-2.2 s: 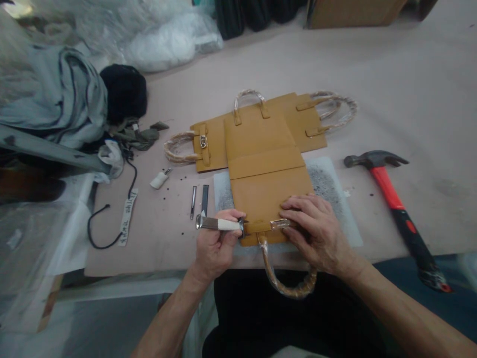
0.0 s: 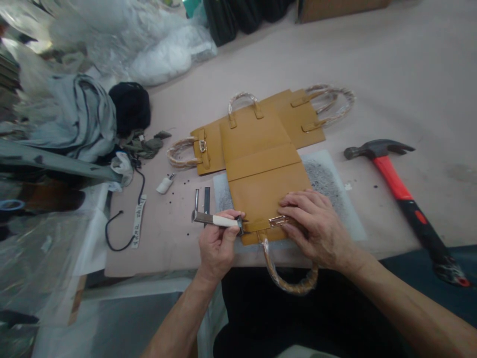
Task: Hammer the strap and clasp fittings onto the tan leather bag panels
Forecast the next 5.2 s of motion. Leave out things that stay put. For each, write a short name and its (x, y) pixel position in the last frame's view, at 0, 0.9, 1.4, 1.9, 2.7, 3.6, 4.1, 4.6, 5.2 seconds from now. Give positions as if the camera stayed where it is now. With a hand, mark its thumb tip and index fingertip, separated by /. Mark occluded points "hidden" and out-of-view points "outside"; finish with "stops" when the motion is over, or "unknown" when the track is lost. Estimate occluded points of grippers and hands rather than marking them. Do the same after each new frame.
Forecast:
tan leather bag panel with handles: (263, 171) (264, 174) (260, 191) (260, 191) (268, 208) (267, 211) (263, 213) (262, 211) (261, 195)
two-pronged metal punch with white band: (219, 221) (226, 220) (223, 215) (230, 220) (223, 226) (224, 242) (227, 233) (228, 243) (228, 218)
left hand: (236, 225)/(235, 220) (241, 225)/(242, 224) (239, 223)/(241, 221) (244, 230)/(248, 226) (239, 234)/(243, 230) (241, 253)/(245, 250) (244, 248)/(248, 245) (242, 258)/(247, 253) (240, 235)/(246, 229)
right hand: (283, 223)/(278, 215) (283, 223)/(279, 216) (313, 236)/(310, 224) (309, 270)/(299, 265) (271, 271)/(281, 291) (266, 272)/(277, 299) (264, 279)/(264, 287) (261, 274)/(262, 284) unknown

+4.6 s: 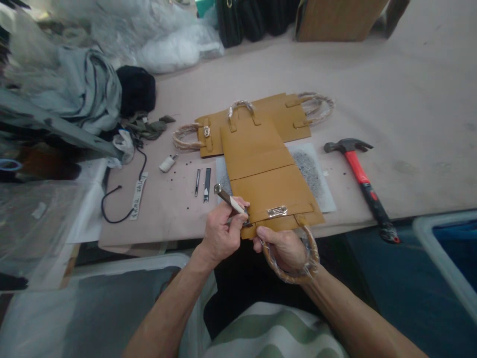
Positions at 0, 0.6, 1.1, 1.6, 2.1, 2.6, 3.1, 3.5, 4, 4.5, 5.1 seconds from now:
tan leather bag panel with handles: (262, 173) (261, 166) (260, 163) (260, 163) (260, 163) (260, 163) (260, 163) (260, 163) (264, 160) (266, 161) (270, 156)
red and black claw hammer: (364, 183) (364, 183) (364, 183) (364, 183) (383, 183) outside (368, 211) (373, 185) (359, 190) stops
two-pronged metal punch with white band: (232, 202) (232, 185) (241, 198) (244, 200) (246, 197) (244, 196) (247, 196) (243, 199) (249, 221) (243, 181) (269, 173)
left hand: (244, 212)/(247, 210) (242, 198)/(246, 195) (247, 207)/(251, 203) (248, 208)/(252, 204) (249, 209)/(253, 206) (247, 208)/(254, 203) (247, 208)/(253, 204) (248, 208)/(252, 202) (250, 215)/(258, 211) (262, 188)/(260, 186) (287, 181)/(286, 182)

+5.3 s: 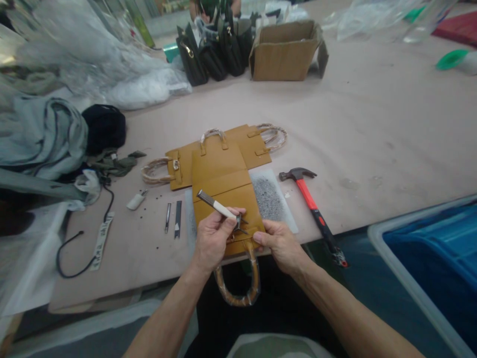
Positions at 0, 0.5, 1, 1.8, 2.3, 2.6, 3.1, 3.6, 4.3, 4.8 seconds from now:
red and black claw hammer: (313, 208) (313, 208) (313, 208) (313, 208) (313, 208) (315, 210) (336, 204) (332, 204) (328, 204) (320, 200)
two-pronged metal punch with white band: (221, 208) (214, 205) (227, 208) (239, 222) (249, 232) (249, 235) (252, 240) (249, 235) (251, 238) (233, 222)
left hand: (236, 215)/(238, 213) (234, 217)/(237, 213) (240, 217)/(242, 214) (242, 224)/(247, 218) (250, 230)/(254, 225) (250, 230)/(254, 227) (252, 231)/(256, 230) (251, 231)/(254, 231) (250, 230)/(254, 229) (241, 217)/(244, 216)
right hand: (251, 236)/(251, 236) (248, 233)/(245, 232) (249, 240)/(249, 206) (252, 238)/(251, 207) (293, 223)/(291, 212) (312, 214)/(314, 207) (324, 202)/(325, 217) unknown

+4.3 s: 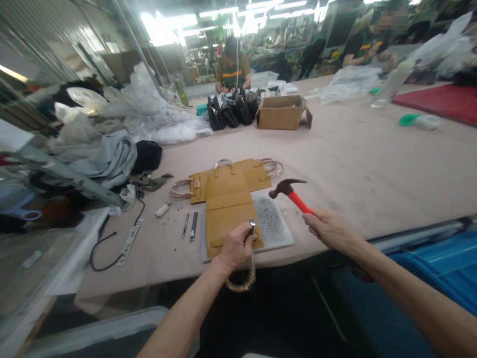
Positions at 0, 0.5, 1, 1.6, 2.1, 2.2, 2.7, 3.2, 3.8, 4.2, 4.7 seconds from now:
two-pronged metal punch with white band: (253, 227) (240, 216) (164, 228) (168, 236) stops
flat dark steel punch: (194, 227) (194, 227) (194, 227) (194, 227) (194, 227) (194, 227) (194, 227) (188, 221) (198, 229) (204, 226) (211, 225)
left hand: (253, 235)/(256, 234) (246, 222)/(248, 222) (165, 235)/(164, 240) (218, 246)/(222, 247) (214, 250)/(224, 247) (208, 245)/(216, 241) (195, 227)/(192, 230) (194, 222)/(190, 226) (200, 230)/(198, 226) (213, 223)/(207, 225) (221, 229)/(217, 224)
right hand: (303, 213)/(311, 228) (255, 245)/(250, 225) (252, 237)/(246, 236) (247, 237)/(247, 238) (255, 236)/(244, 237) (251, 235)/(244, 234) (246, 238)/(242, 231) stops

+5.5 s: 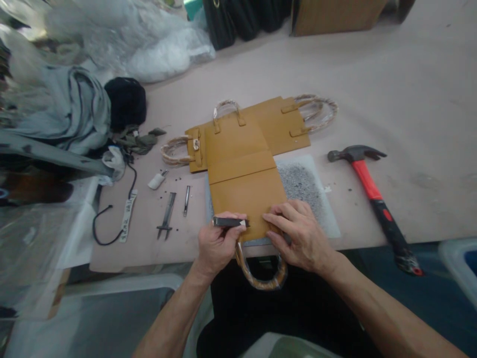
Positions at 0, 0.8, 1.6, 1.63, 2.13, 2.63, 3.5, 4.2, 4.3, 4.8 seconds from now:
red and black claw hammer: (376, 199) (376, 199) (376, 199) (376, 199) (376, 199) (376, 199) (393, 215) (431, 352) (397, 325) (356, 224)
flat dark steel punch: (230, 223) (236, 223) (241, 225) (242, 225) (244, 225) (244, 229) (241, 237) (239, 238) (238, 246) (241, 237)
left hand: (242, 224)/(243, 220) (243, 225)/(245, 222) (246, 225)/(248, 222) (246, 224)/(249, 222) (245, 223)/(248, 221) (247, 225)/(249, 222) stops
right hand: (269, 230)/(264, 221) (269, 231)/(264, 222) (270, 230)/(265, 222) (270, 230)/(265, 222) (270, 231)/(265, 222) (318, 220)/(311, 211) (373, 197)/(377, 208) (429, 344)/(425, 355) (384, 320)/(406, 336) (323, 227)/(330, 239)

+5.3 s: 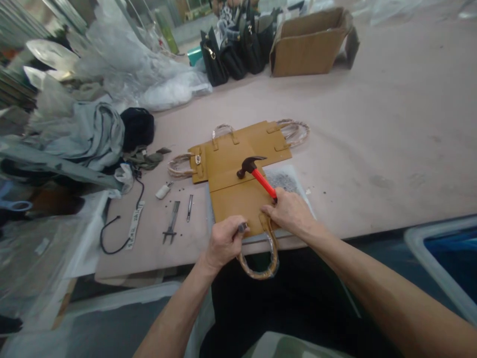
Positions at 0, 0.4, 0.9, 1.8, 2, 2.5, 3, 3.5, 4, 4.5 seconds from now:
red and black claw hammer: (276, 197) (277, 198) (277, 198) (277, 197) (276, 196) (278, 196) (330, 191) (327, 194) stops
flat dark steel punch: (242, 228) (238, 232) (232, 226) (230, 219) (230, 218) (228, 216) (225, 217) (231, 219) stops
left hand: (245, 226)/(248, 224) (243, 227)/(246, 223) (241, 226)/(243, 221) (238, 220)/(240, 216) (238, 219)/(240, 216) (236, 218)/(238, 215) (234, 219)/(233, 216) (238, 221)/(241, 217) stops
right hand: (265, 205)/(273, 199) (265, 205)/(274, 200) (266, 206)/(275, 200) (266, 207)/(274, 202) (266, 207)/(274, 203) (268, 202)/(275, 203) (321, 194)/(325, 197) (298, 206)/(300, 197) stops

